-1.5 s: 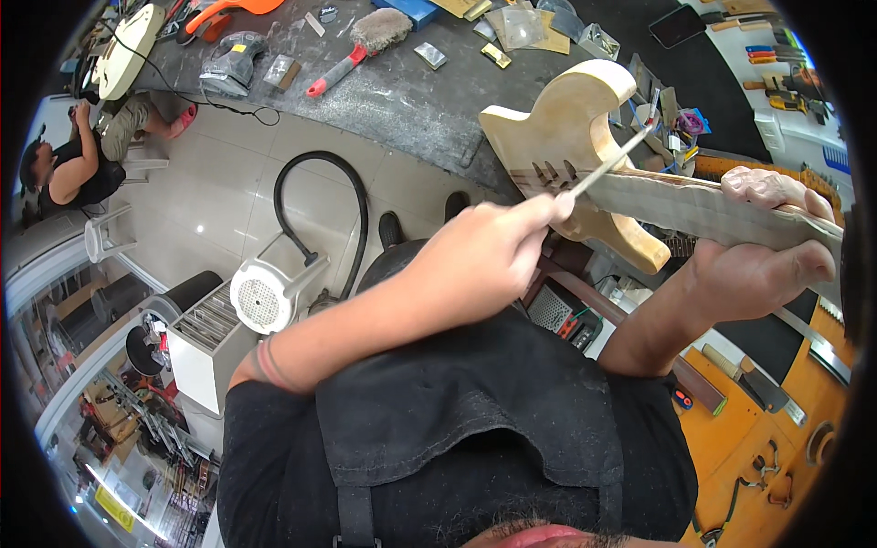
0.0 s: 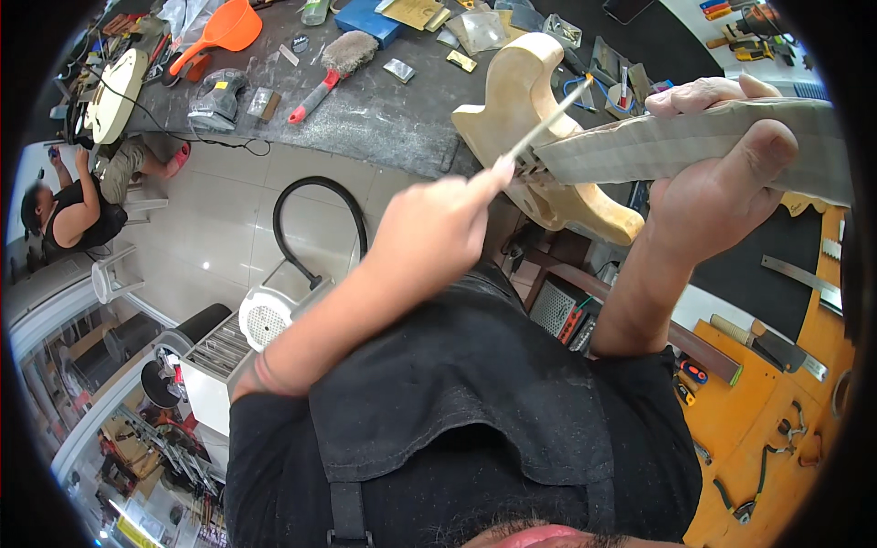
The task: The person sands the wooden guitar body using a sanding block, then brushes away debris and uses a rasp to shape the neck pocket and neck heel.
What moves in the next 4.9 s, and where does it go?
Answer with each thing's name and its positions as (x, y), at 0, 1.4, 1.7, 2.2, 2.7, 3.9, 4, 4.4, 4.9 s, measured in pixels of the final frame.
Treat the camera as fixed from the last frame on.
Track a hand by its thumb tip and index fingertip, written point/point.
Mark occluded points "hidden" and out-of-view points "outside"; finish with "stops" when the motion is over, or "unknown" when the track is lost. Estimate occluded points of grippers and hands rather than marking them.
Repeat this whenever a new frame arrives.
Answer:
unfinished wooden guitar with taped neck: (573, 158) (567, 164) (575, 168) (564, 163) (561, 155) (553, 143) (557, 143) (554, 146) (551, 155)
slim round rasp: (547, 122) (560, 124) (565, 144) (563, 103) (567, 79) (562, 78) (559, 117) (558, 124) (560, 126)
left hand: (480, 193)/(509, 160) (502, 193)/(524, 164) (499, 214)/(526, 185) (500, 175)/(525, 145) (501, 162)/(528, 128) (501, 159)/(526, 129) (495, 191)/(521, 160) (497, 199)/(521, 168) (504, 195)/(525, 171)
right hand: (792, 148)/(727, 68) (805, 166)/(747, 93) (803, 177)/(745, 97) (802, 163)/(739, 80) (795, 132)/(733, 67) (782, 103)/(712, 40) (784, 105)/(719, 45) (787, 116)/(728, 56) (804, 175)/(739, 72)

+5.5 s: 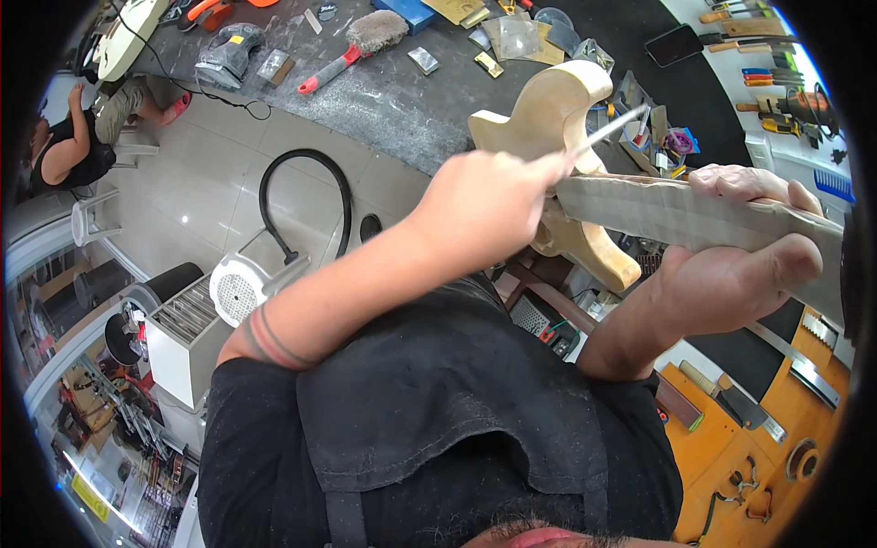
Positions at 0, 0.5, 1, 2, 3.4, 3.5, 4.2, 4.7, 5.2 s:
unfinished wooden guitar with taped neck: (586, 199) (607, 192) (603, 163) (574, 129) (572, 152) (569, 155) (580, 145) (575, 145) (574, 135)
slim round rasp: (604, 132) (584, 154) (558, 120) (543, 31) (575, 113) (577, 90) (552, 122) (563, 72) (557, 28)
left hand: (527, 193)/(559, 165) (503, 214)/(536, 187) (477, 186)/(508, 155) (478, 93)/(496, 75) (520, 167)/(533, 154) (524, 144)/(537, 132) (487, 188)/(509, 165) (498, 140)/(523, 114) (487, 92)/(514, 62)
right hand: (823, 284)/(784, 165) (822, 220)/(771, 129) unknown

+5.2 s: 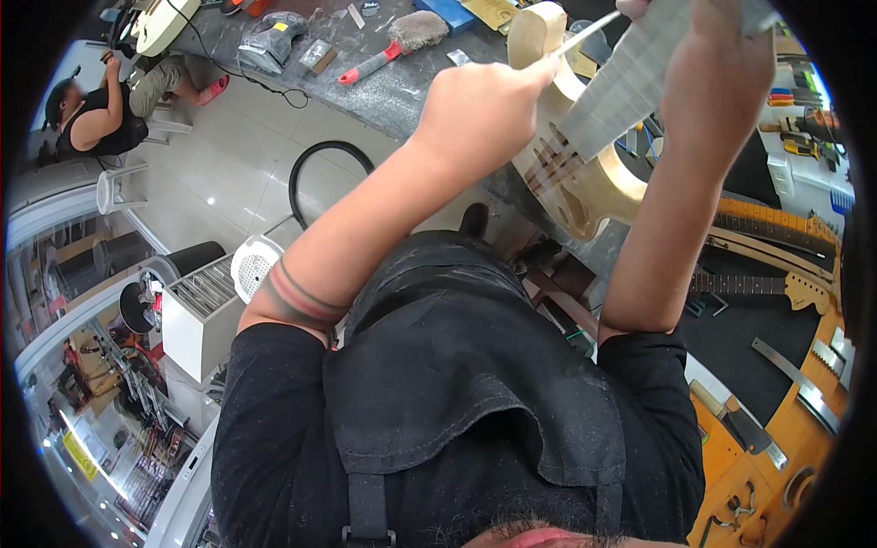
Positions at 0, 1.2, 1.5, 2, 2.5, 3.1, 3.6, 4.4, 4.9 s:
unfinished wooden guitar with taped neck: (592, 123) (600, 137) (597, 151) (609, 192) (613, 197) (613, 191) (617, 181) (639, 186) (641, 184)
slim round rasp: (584, 36) (598, 96) (602, 71) (622, 142) (620, 171) (627, 140) (604, 156) (619, 95) (598, 157)
left hand: (518, 92)/(543, 66) (534, 148)/(554, 129) (551, 125)/(561, 111) (556, 205)/(572, 188) (551, 231)/(573, 210) (563, 204)/(586, 184) (529, 215)/(561, 187) (556, 136)/(556, 120) (529, 208)/(550, 186)

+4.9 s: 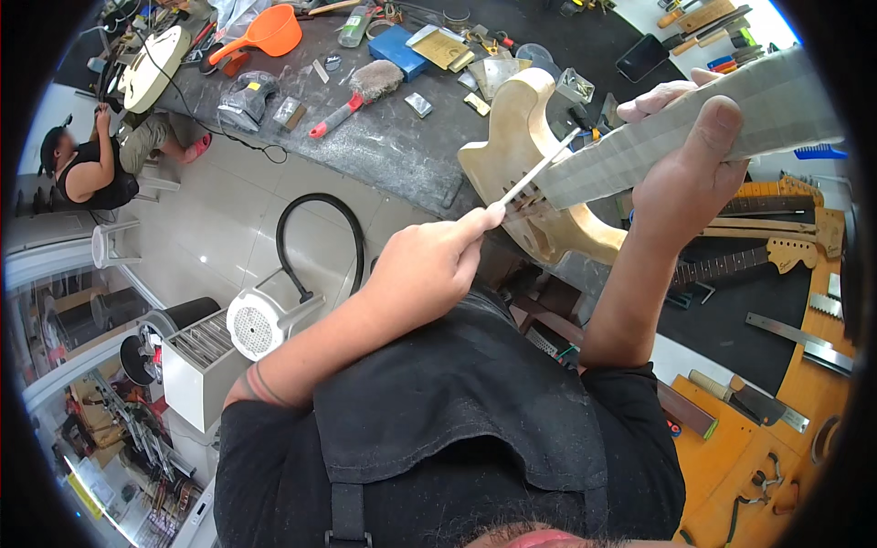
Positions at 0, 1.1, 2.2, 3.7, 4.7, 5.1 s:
unfinished wooden guitar with taped neck: (567, 181) (553, 177) (569, 180) (561, 169) (547, 157) (544, 141)
slim round rasp: (539, 169) (535, 160) (549, 142) (555, 130) (528, 132) (503, 89)
left hand: (481, 228)/(498, 205) (468, 231)/(497, 194) (483, 207)/(506, 180) (502, 176)/(512, 162) (473, 193)/(490, 172) (449, 152)/(468, 129)
right hand: (729, 97)/(687, 67) (725, 78)/(688, 59) (710, 94)/(665, 61) (700, 43)/(660, 33) (674, 5)/(634, 8) outside

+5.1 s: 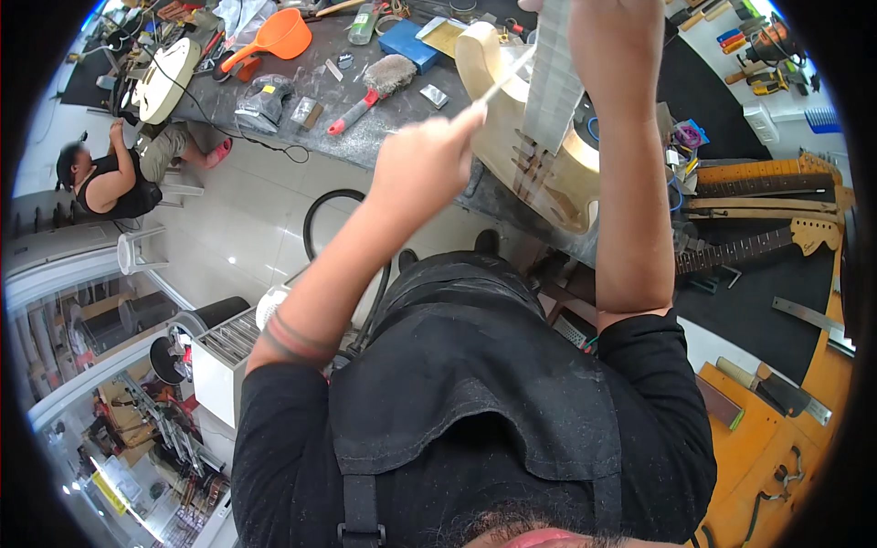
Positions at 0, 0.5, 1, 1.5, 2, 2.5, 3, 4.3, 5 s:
unfinished wooden guitar with taped neck: (547, 121) (541, 109) (542, 103) (529, 103) (518, 101) (509, 101) (533, 102) (530, 108) (521, 105)
slim round rasp: (508, 74) (479, 102) (466, 95) (459, 56) (460, 44) (453, 45) (477, 65) (474, 108) (474, 64)
left hand: (461, 140)/(478, 117) (447, 147)/(463, 120) (427, 143)/(442, 119) (426, 110)/(438, 91) (435, 89)/(445, 75) (434, 93)/(440, 82) (440, 117)/(449, 103) (450, 152)/(450, 144) (447, 121)/(452, 111)

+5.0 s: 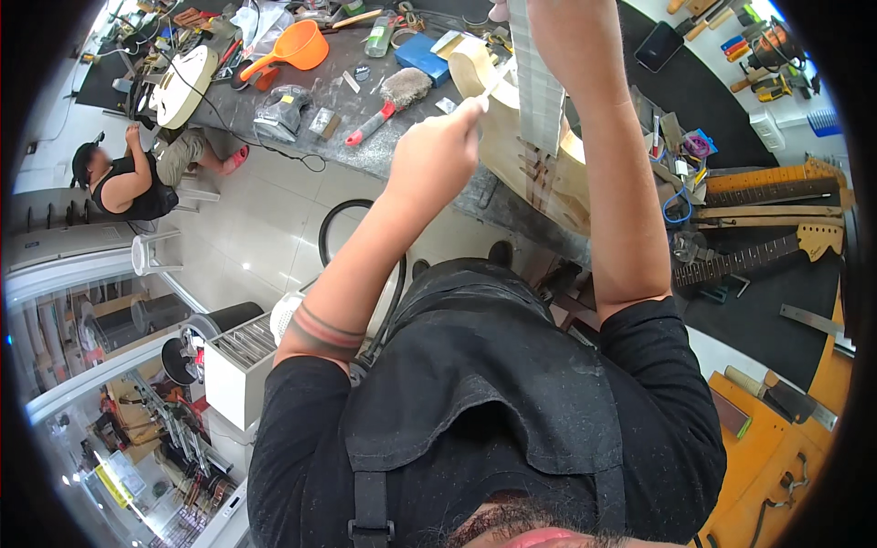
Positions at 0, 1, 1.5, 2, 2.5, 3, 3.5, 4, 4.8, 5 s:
unfinished wooden guitar with taped neck: (540, 122) (554, 123) (544, 124) (550, 123) (566, 129) (555, 129) (555, 130) (561, 134) (553, 136) (554, 138)
slim round rasp: (496, 81) (500, 133) (501, 83) (515, 91) (521, 131) (518, 102) (514, 87) (515, 131) (518, 138) (529, 74)
left hand: (470, 134)/(474, 125) (469, 176)/(476, 164) (476, 141)/(481, 124) (495, 134)/(496, 124) (496, 164)/(498, 155) (497, 139)/(499, 131) (493, 128)/(493, 122) (490, 166)/(494, 156) (491, 184)/(499, 167) (494, 144)/(503, 124)

